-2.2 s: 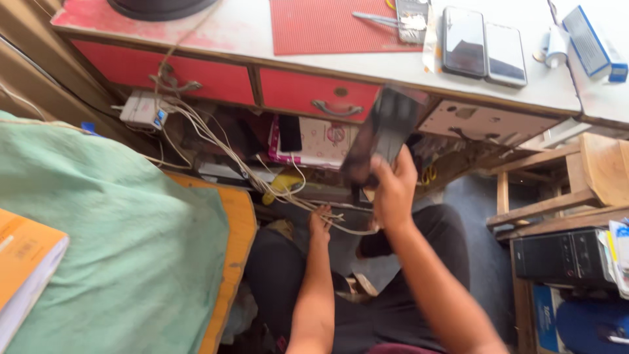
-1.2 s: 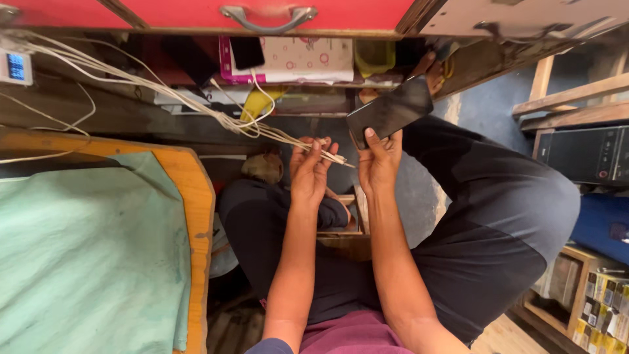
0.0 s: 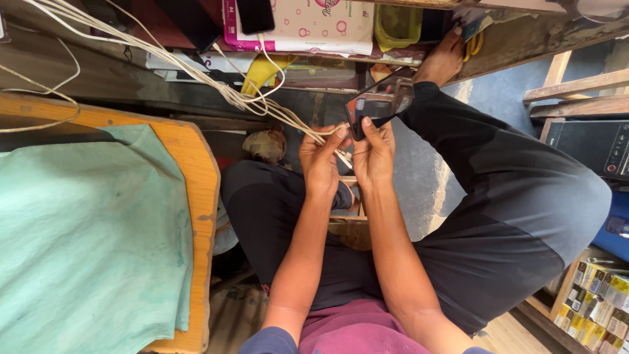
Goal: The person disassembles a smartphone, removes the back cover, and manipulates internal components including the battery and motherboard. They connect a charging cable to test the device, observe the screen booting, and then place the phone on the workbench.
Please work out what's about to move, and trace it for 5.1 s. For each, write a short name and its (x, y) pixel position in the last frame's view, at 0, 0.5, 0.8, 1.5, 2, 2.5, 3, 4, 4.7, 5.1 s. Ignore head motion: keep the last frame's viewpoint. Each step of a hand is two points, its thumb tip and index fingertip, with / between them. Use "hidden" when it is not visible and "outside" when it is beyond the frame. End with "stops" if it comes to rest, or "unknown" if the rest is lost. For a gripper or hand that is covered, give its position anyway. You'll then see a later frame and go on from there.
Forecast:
black smartphone with exposed battery: (380, 103) (376, 105) (392, 107) (394, 106) (375, 106) (384, 103) (378, 93) (382, 83) stops
bunch of cream charging cables: (310, 133) (311, 132) (309, 125) (312, 131) (307, 130) (305, 131) (293, 134) (296, 126) (298, 126) (301, 128)
left hand: (340, 132)/(333, 128) (341, 134)/(333, 128) (336, 133)/(329, 113) (343, 133)/(335, 126) (341, 129)/(333, 125) (342, 128)/(330, 126) (332, 128)/(326, 126) (328, 117)/(319, 112) (329, 115)/(322, 113) (331, 117)/(323, 116)
right hand: (368, 120)/(372, 105) (371, 121)/(368, 109) (383, 120)/(386, 112) (380, 120)/(385, 105) (374, 120)/(370, 119) (370, 119)/(378, 103) (356, 117)/(377, 96) (352, 104)/(372, 77) stops

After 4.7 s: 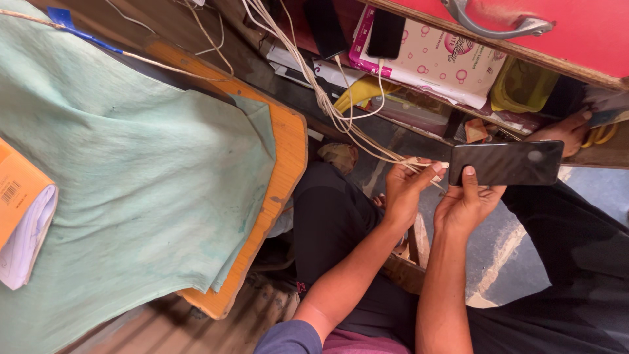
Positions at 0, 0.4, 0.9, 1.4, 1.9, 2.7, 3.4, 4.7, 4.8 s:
black smartphone with exposed battery: (505, 163) (505, 164) (501, 161) (502, 162) (514, 170) (440, 157) (377, 135) (385, 124) (385, 124)
bunch of cream charging cables: (401, 162) (403, 166) (398, 164) (400, 163) (404, 165) (376, 144) (400, 167) stops
left hand: (436, 168)/(428, 163) (437, 170)/(428, 165) (434, 168)/(424, 164) (432, 166)/(424, 162) (420, 168)/(406, 188) (452, 197)/(426, 135) (394, 158)/(390, 126) (401, 163)/(381, 124) (401, 163)/(381, 124)
right hand: (468, 168)/(497, 157) (469, 168)/(498, 157) (464, 170)/(495, 156) (465, 169)/(496, 157) (468, 174)/(510, 165) (421, 175)/(440, 161) (407, 179)/(414, 165) (406, 179)/(411, 175) (405, 179)/(411, 175)

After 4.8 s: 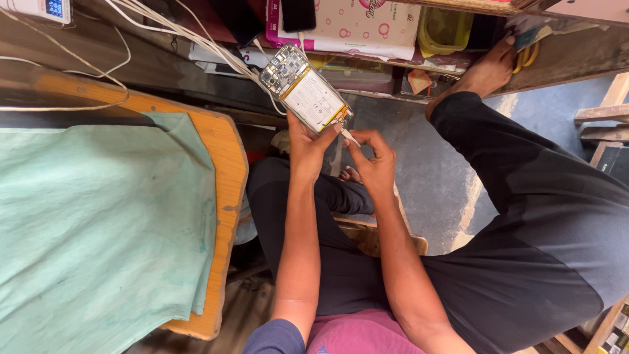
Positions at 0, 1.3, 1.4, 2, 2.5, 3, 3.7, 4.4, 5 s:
black smartphone with exposed battery: (306, 91) (308, 95) (310, 96) (313, 92) (310, 93) (315, 96) (304, 121) (296, 112) (278, 117)
bunch of cream charging cables: (341, 133) (342, 134) (343, 136) (345, 135) (354, 141) (356, 149) (343, 163) (345, 160) (350, 145)
left hand: (337, 127)/(303, 92) (338, 127)/(309, 98) (338, 128)/(309, 97) (340, 127)/(311, 94) (338, 126)/(309, 95) (335, 132)/(311, 97) (318, 114)/(290, 101) (306, 113)/(288, 94) (271, 132)/(295, 82)
right hand: (347, 142)/(351, 136) (346, 143)/(350, 135) (345, 142)/(349, 134) (345, 138)/(350, 133) (346, 137)/(352, 130) (339, 145)/(345, 120) (327, 154)/(326, 138) (329, 156)/(330, 138) (342, 141)/(345, 127)

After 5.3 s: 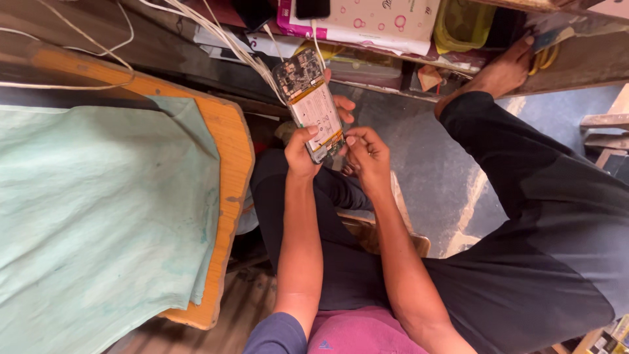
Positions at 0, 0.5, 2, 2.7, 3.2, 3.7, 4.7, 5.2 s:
black smartphone with exposed battery: (311, 106) (322, 107) (304, 94) (303, 90) (305, 91) (303, 87) (304, 80) (304, 79)
bunch of cream charging cables: (362, 146) (369, 150) (360, 142) (346, 136) (347, 136) (345, 131) (343, 125) (345, 126)
left hand: (312, 129)/(326, 74) (324, 130)/(337, 78) (329, 121)/(300, 90) (333, 124)/(295, 88) (336, 124)/(299, 89) (336, 121)/(298, 88) (336, 116)/(299, 80) (337, 116)/(302, 82)
right hand: (352, 139)/(347, 135) (352, 139)/(348, 135) (364, 136)/(375, 126) (344, 141)/(351, 135) (345, 141)/(352, 135) (346, 139)/(351, 134) (343, 129)/(348, 126) (345, 130)/(350, 126)

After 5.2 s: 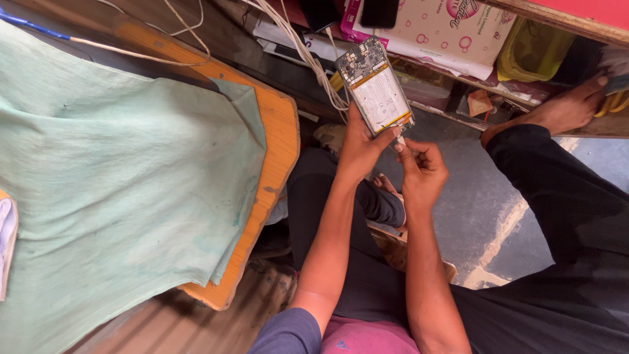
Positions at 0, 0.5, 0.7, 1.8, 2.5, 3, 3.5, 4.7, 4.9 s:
black smartphone with exposed battery: (374, 88) (379, 90) (382, 91) (435, 121) (415, 130) (370, 108) (369, 122) (415, 94) (412, 93)
bunch of cream charging cables: (401, 142) (406, 146) (407, 149) (458, 143) (448, 170) (414, 159) (381, 154) (449, 148) (452, 152)
left hand: (397, 130)/(371, 90) (399, 130)/(377, 94) (401, 132)/(380, 96) (426, 166)/(421, 111) (411, 176)/(403, 120) (383, 156)/(376, 105) (376, 168)/(375, 115) (415, 139)/(414, 92) (413, 137)/(412, 92)
right hand: (400, 145)/(406, 143) (401, 144)/(407, 139) (401, 144)/(409, 140) (471, 141)/(458, 132) (430, 123)/(425, 118) (443, 149)/(440, 146) (407, 136)/(401, 131) (491, 140)/(475, 119) (492, 139)/(482, 117)

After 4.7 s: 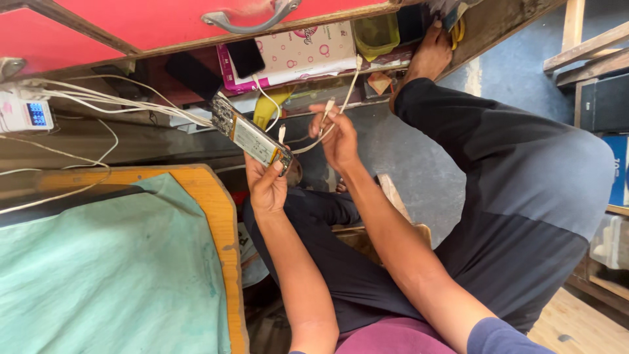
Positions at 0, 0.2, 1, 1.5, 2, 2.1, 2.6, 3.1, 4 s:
black smartphone with exposed battery: (252, 136) (250, 136) (222, 139) (322, 139) (598, 76) outside outside hidden hidden
bunch of cream charging cables: (316, 141) (314, 146) (302, 144) (390, 112) hidden hidden hidden hidden hidden
left hand: (279, 163)/(254, 132) (278, 161)/(253, 133) (266, 160)/(225, 139) (359, 169)/(325, 133) (589, 143)/(588, 81) outside outside unknown
right hand: (334, 112)/(313, 108) (326, 116)/(309, 107) (319, 122)/(305, 121) (403, 118)/(395, 103) outside outside outside unknown

